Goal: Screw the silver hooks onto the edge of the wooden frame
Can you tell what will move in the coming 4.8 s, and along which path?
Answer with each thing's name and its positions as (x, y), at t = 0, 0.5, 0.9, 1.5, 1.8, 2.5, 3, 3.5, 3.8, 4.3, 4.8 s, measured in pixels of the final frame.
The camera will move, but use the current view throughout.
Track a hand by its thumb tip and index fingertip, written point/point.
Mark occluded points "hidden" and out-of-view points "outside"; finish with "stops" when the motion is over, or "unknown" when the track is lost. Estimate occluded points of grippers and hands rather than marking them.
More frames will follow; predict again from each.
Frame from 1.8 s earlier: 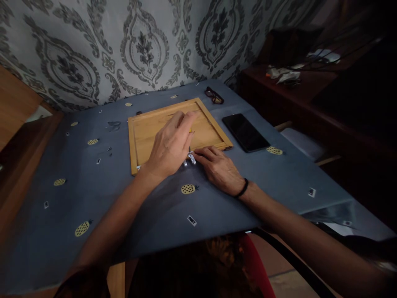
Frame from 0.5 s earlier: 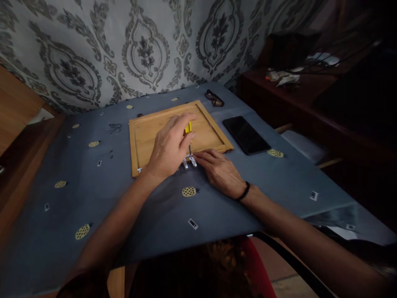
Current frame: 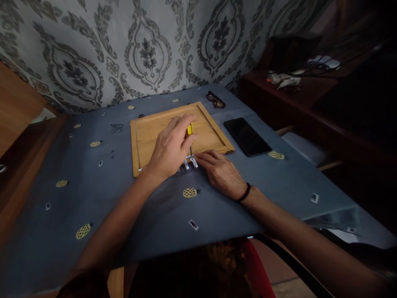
yellow and black screwdriver: (190, 136) (190, 136) (188, 135) (188, 137) (189, 138) (191, 137) (191, 136) (191, 136) (187, 137) (179, 133) (183, 140)
left hand: (191, 134)/(197, 122) (191, 136)/(199, 120) (192, 134)/(198, 118) (187, 135)/(197, 121) (186, 137)/(201, 123) (197, 138)/(201, 125) (188, 138)/(202, 125) (189, 136)/(199, 127) (184, 135)/(197, 124) (174, 129)/(178, 124) (179, 134)/(186, 127)

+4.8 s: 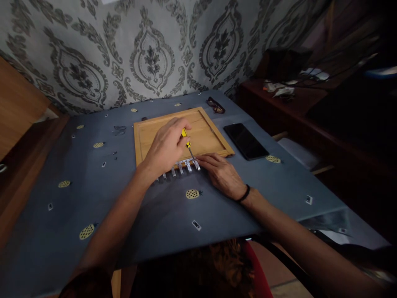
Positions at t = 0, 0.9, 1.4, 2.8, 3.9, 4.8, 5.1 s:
yellow and black screwdriver: (187, 143) hidden hidden (178, 136) (186, 187) stops
left hand: (184, 138)/(191, 131) (194, 141)/(202, 138) (196, 143)/(214, 125) (173, 134)/(178, 130) (184, 188)/(182, 185) (198, 170)/(190, 162) (199, 170)/(190, 163)

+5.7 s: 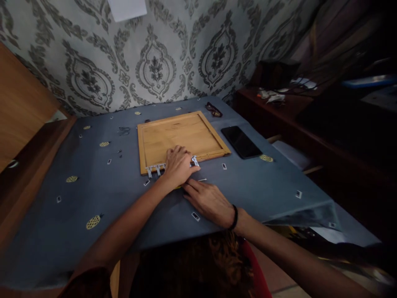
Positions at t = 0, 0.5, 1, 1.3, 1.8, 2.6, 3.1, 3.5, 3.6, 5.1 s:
yellow and black screwdriver: (185, 185) (223, 166) (213, 136) (210, 141) (207, 142) (202, 141) (205, 141) (202, 142) stops
right hand: (185, 194)/(180, 189) (219, 172)/(218, 171) (205, 136)/(209, 130) (204, 141)/(207, 135) (200, 144)/(204, 138) (192, 143)/(198, 141) (197, 143)/(198, 141) (195, 146)/(196, 143) (192, 148)/(198, 145) (193, 145)/(195, 141)

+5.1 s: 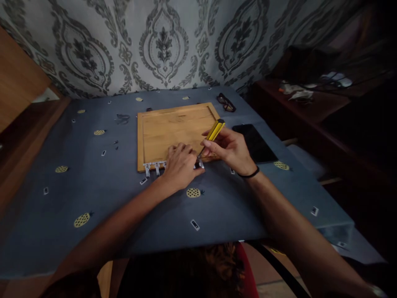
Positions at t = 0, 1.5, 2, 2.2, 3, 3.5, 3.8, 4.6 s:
yellow and black screwdriver: (211, 137) (209, 138) (220, 135) (212, 139) (209, 138) (217, 137) (214, 138) (209, 141)
right hand: (201, 145)/(203, 139) (202, 144)/(200, 139) (206, 141)/(215, 138) (201, 145)/(210, 142) (201, 147)/(200, 141) (202, 144)/(211, 143) (201, 144)/(211, 143) (198, 148)/(207, 146)

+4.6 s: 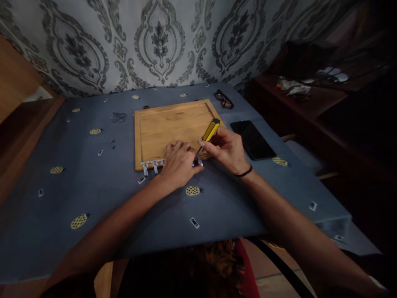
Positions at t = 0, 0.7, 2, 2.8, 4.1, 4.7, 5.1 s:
yellow and black screwdriver: (207, 137) (210, 139) (210, 137) (225, 128) (211, 137) stops
right hand: (196, 145)/(205, 143) (198, 144)/(202, 143) (197, 143)/(202, 141) (205, 135)/(214, 136) (198, 140)/(209, 140) (197, 141)/(209, 142) unknown

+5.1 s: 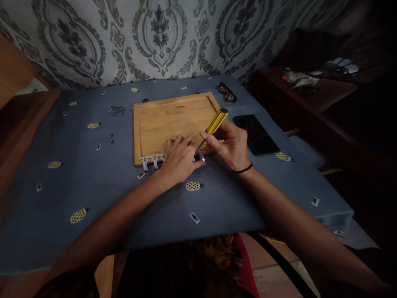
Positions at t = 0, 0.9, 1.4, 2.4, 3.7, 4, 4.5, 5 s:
yellow and black screwdriver: (213, 129) (213, 131) (213, 132) (214, 130) (220, 124) (215, 128) (211, 130) (218, 128)

